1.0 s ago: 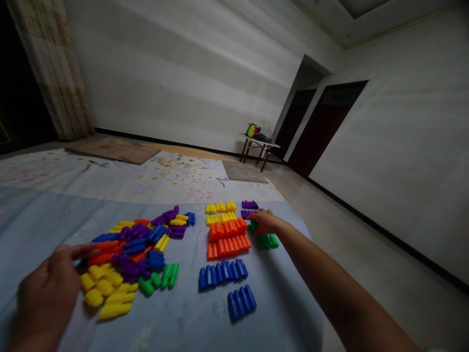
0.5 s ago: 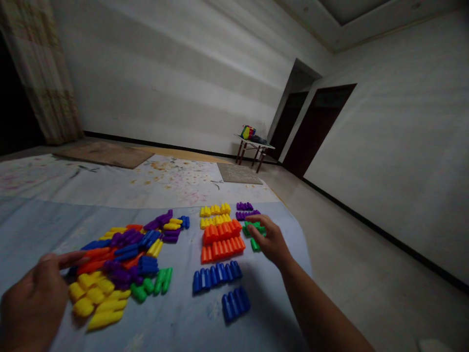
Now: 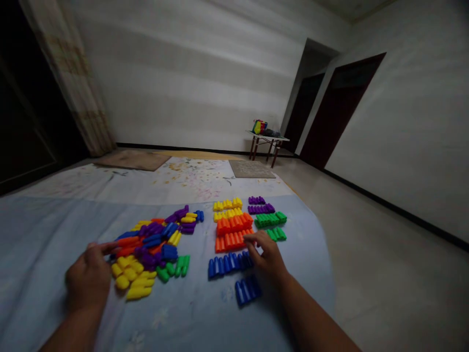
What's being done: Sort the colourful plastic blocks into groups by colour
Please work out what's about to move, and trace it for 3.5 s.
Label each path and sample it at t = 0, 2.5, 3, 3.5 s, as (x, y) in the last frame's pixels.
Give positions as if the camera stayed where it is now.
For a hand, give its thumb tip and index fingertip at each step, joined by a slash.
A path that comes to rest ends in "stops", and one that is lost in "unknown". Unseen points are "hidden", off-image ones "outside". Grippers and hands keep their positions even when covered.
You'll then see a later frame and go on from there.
green plastic block: (182, 266) (295, 212) (287, 217) (287, 222)
right hand: (250, 243)/(244, 241) (293, 212)/(294, 212) (291, 217)/(287, 217) (295, 211)/(293, 208)

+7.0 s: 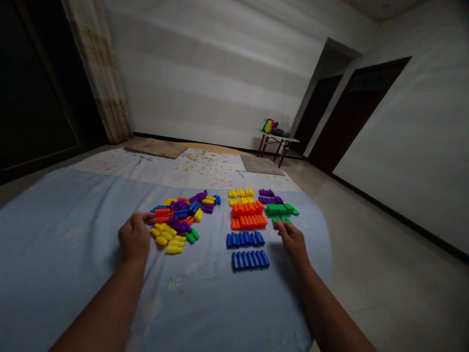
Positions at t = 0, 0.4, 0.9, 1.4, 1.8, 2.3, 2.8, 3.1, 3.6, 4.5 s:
yellow plastic block: (176, 245) (176, 245) (179, 245) (201, 245) (200, 249) (210, 229) (233, 192) (235, 196) stops

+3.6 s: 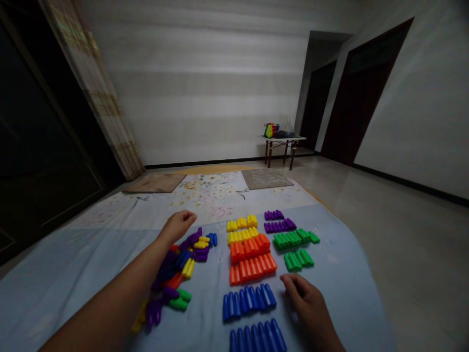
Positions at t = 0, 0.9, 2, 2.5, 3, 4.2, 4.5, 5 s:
purple plastic block: (200, 254) (207, 262) (273, 213) (277, 208) (274, 212) stops
purple plastic block: (192, 240) (192, 240) hidden hidden hidden (197, 238) (212, 263) (212, 263)
left hand: (200, 216)/(198, 220) (206, 269)/(208, 261) (273, 218)/(272, 208) (276, 210)/(275, 202) (263, 198)/(260, 194) (203, 238)/(201, 231) (214, 265)/(214, 258) (211, 269)/(217, 254)

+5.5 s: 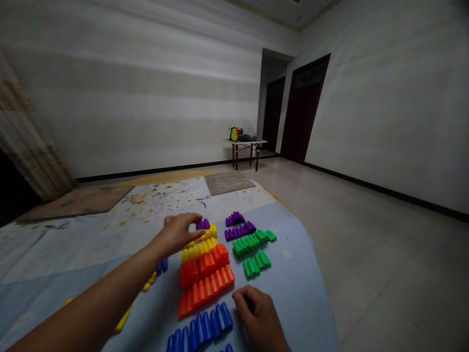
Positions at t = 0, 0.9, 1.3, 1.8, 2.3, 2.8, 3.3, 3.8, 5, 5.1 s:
purple plastic block: (203, 224) (227, 220) stops
yellow plastic block: (145, 278) (145, 278) (145, 278) (145, 278) (147, 283) (158, 298) (160, 298) (182, 242) (187, 243) (187, 243)
left hand: (203, 231)/(203, 222) (227, 220)/(224, 215) (218, 212)/(214, 206) (133, 258)/(136, 257) (144, 282)/(152, 270) (145, 306)/(153, 278) (155, 313)/(164, 285) (179, 250)/(178, 238) (150, 247)/(150, 244) (144, 258)/(147, 251)

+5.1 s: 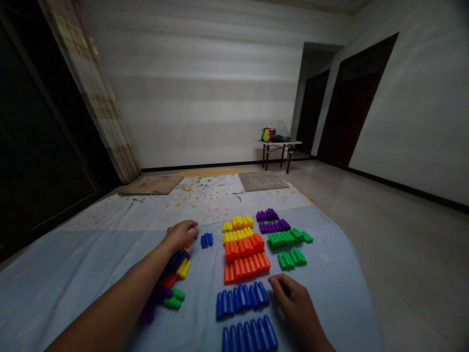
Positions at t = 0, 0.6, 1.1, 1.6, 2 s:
blue plastic block: (207, 240) (206, 242) (206, 249) (208, 252) (250, 290)
left hand: (198, 230)/(199, 225) (206, 247)/(206, 242) (201, 256)/(209, 243) (210, 260)/(209, 249) (251, 303)/(247, 283)

